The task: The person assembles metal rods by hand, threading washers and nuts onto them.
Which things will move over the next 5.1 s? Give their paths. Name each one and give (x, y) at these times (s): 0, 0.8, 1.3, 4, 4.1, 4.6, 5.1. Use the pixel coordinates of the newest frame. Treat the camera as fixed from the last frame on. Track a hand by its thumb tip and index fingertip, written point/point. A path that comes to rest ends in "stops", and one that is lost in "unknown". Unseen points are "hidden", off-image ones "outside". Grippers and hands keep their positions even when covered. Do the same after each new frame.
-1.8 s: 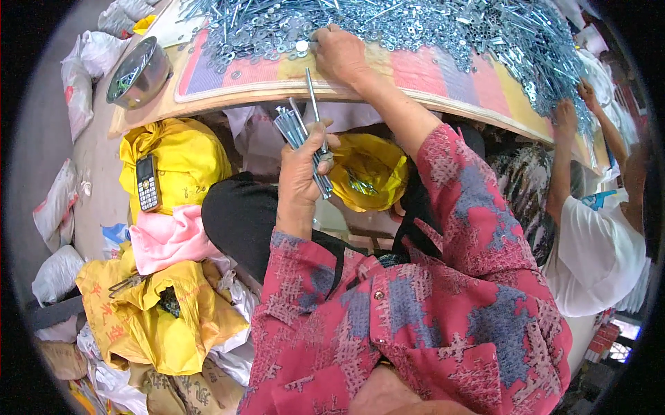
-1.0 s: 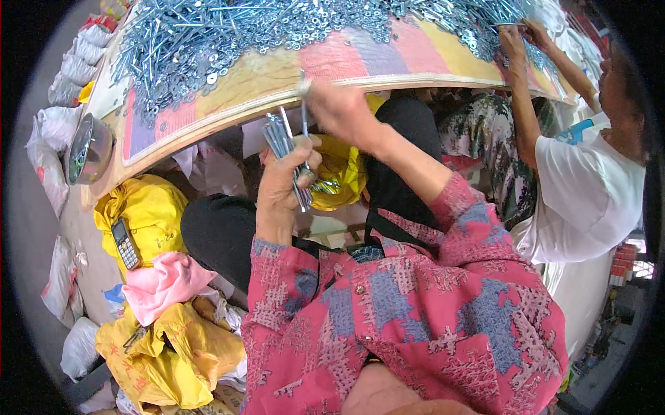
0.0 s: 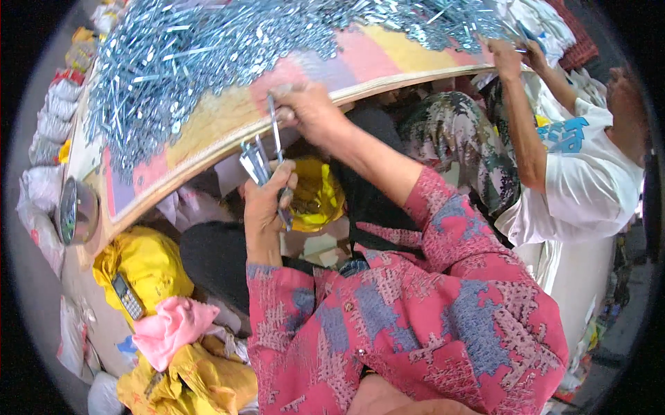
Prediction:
bundle of metal rods: (264, 181) (268, 173) (269, 171) (253, 192) (254, 191) (284, 191) (288, 162)
long metal rod: (276, 135) (282, 130) (288, 129) (287, 171) hidden hidden hidden
left hand: (288, 163)/(290, 166) (289, 157)/(288, 162) (295, 156)/(294, 159) (271, 187)/(270, 189) (274, 187)/(274, 188) (305, 184)/(306, 175) (310, 152)/(316, 161)
right hand: (273, 91)/(272, 98) (336, 48)/(340, 43) (341, 53)/(345, 49) (286, 128)/(287, 119) (288, 152)/(284, 141) (296, 157)/(296, 156) (351, 28)/(352, 38)

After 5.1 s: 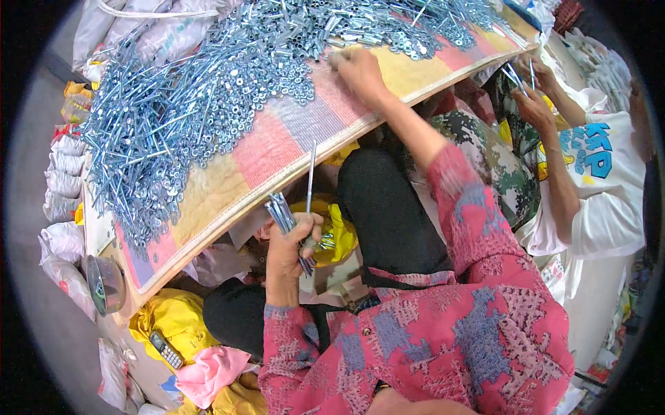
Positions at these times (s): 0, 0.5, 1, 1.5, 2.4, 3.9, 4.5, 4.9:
bundle of metal rods: (289, 228) (280, 234) (267, 236) (270, 237) (284, 241) (219, 278) (231, 263) (264, 255)
long metal rod: (311, 185) (297, 191) (277, 195) (282, 200) (295, 203) (202, 240) (224, 224) (263, 208)
left hand: (309, 216)/(318, 220) (303, 220)/(310, 216) (286, 224)/(295, 226) (295, 233)/(299, 238) (297, 225)/(308, 217) (218, 259)/(225, 248) (237, 244)/(246, 238) (273, 236)/(285, 234)
right hand: (331, 57)/(337, 66) (318, 54)/(314, 58) (294, 126)/(293, 114) (275, 162)/(273, 159) (337, 56)/(345, 51) (221, 167)/(210, 162) (208, 171)/(216, 164) (252, 168)/(252, 174)

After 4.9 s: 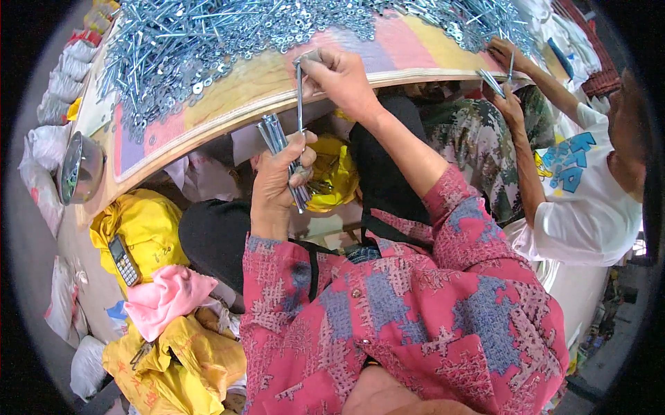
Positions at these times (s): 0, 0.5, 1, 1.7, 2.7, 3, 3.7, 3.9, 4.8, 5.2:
bundle of metal rods: (283, 156) (298, 147) (295, 154) (279, 155) (220, 155) (219, 154) (279, 163) (294, 162) (302, 152) (296, 153)
long metal rod: (300, 106) (321, 101) (320, 110) (299, 104) (234, 111) (234, 110) hidden hidden hidden hidden
left hand: (301, 136)/(311, 141) (324, 132)/(321, 134) (321, 140)/(319, 141) (301, 149)/(302, 142) (262, 143)/(263, 142) (271, 149)/(263, 136) (302, 161)/(303, 158) (317, 162)/(320, 156) (326, 138)/(330, 148) (323, 137)/(329, 145)
right hand: (306, 66)/(301, 73) (357, 42)/(369, 42) (334, 49)/(348, 48) (300, 63)/(297, 67) (253, 190)/(240, 180) (267, 158)/(260, 148) (304, 138)/(301, 128) (302, 136)/(299, 138) (381, 15)/(385, 14) (391, 12)/(388, 18)

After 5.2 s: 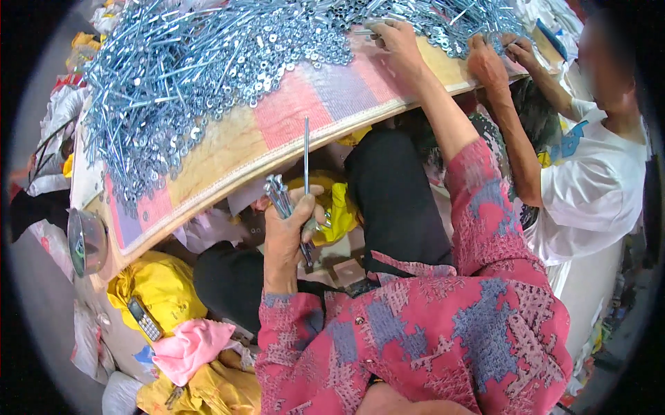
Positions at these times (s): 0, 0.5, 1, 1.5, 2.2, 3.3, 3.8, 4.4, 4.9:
bundle of metal rods: (287, 212) (276, 208) (244, 237) (240, 241) (228, 241) (274, 218) (301, 208) (293, 207) (268, 220)
long metal rod: (306, 164) (296, 164) (238, 192) (228, 192) (206, 195) (274, 166) (313, 154) (310, 155) (269, 172)
left hand: (311, 193)/(319, 196) (300, 195)/(308, 201) (249, 214)/(261, 211) (248, 215)/(255, 207) (230, 213)/(236, 205) (287, 190)/(291, 187) (317, 186)/(323, 184) (317, 186)/(317, 186) (285, 194)/(282, 192)
right hand: (369, 28)/(367, 35) (290, 113)/(289, 114) (232, 197)/(241, 196) (210, 117)/(212, 110) (218, 166)/(208, 156) (287, 190)/(280, 184) (354, 50)/(362, 48) (314, 107)/(319, 108) (270, 179)/(275, 169)

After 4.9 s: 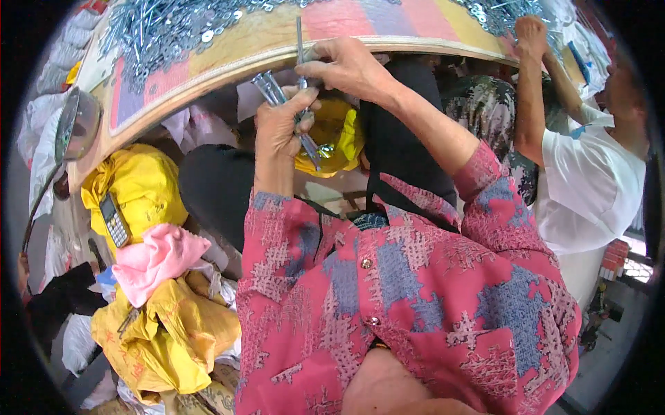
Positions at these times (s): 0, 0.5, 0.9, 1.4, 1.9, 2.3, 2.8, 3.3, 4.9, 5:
bundle of metal rods: (285, 114) (237, 101) (269, 117) (235, 115) (274, 126) (311, 149) (342, 189) (342, 156) (323, 82) (322, 72)
long metal rod: (301, 64) (258, 56) (276, 54) (258, 75) (304, 105) hidden hidden hidden hidden hidden
long metal rod: hidden hidden hidden hidden hidden hidden hidden hidden (363, 55) (359, 40)
left hand: (312, 89)/(307, 90) (283, 98)/(283, 96) (288, 90)/(286, 91) (281, 104)/(279, 106) (301, 122)/(300, 118) (337, 154)/(336, 142) (360, 195)/(368, 184) (363, 204)/(371, 195) (349, 94)/(355, 94) (348, 85)/(357, 87)
right hand: (303, 67)/(307, 65) (273, 149)/(262, 140) (285, 99)/(285, 84) (275, 147)/(259, 136) (314, 103)/(309, 90) (314, 127)/(307, 118) (337, 165)/(323, 154) (348, 117)/(340, 112) outside outside

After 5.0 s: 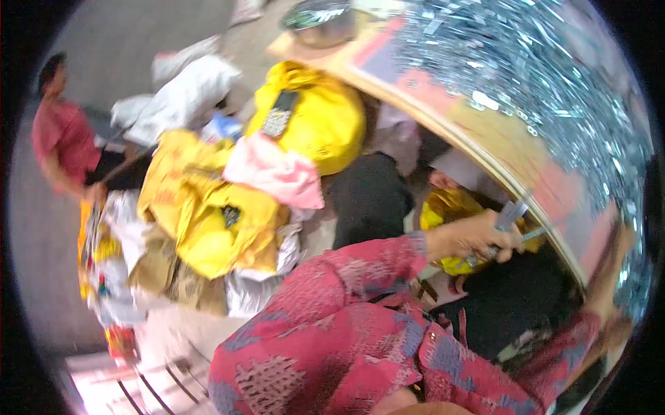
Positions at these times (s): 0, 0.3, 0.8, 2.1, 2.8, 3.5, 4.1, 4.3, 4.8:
bundle of metal rods: (507, 220) (494, 225) (476, 204) (455, 207) (427, 189) (437, 204) (459, 203) (460, 205) (446, 185)
long metal rod: (544, 228) (531, 222) (512, 215) (498, 203) (460, 159) (474, 185) (496, 198) (496, 200) (485, 172)
left hand: (509, 248)/(511, 253) (506, 234)/(510, 237) (490, 229)/(489, 232) (479, 219)/(477, 223) (438, 161)/(460, 174) (462, 200)/(475, 201) (484, 216)/(486, 214) (484, 221)/(486, 219) (474, 193)/(479, 194)
right hand: (609, 201)/(614, 203) (611, 228)/(610, 219) (572, 205)/(566, 199) (519, 195)/(512, 187) (501, 106)/(502, 107) (554, 189)/(558, 181) (533, 167)/(535, 164) (526, 172)/(517, 174) (525, 137)/(527, 124)

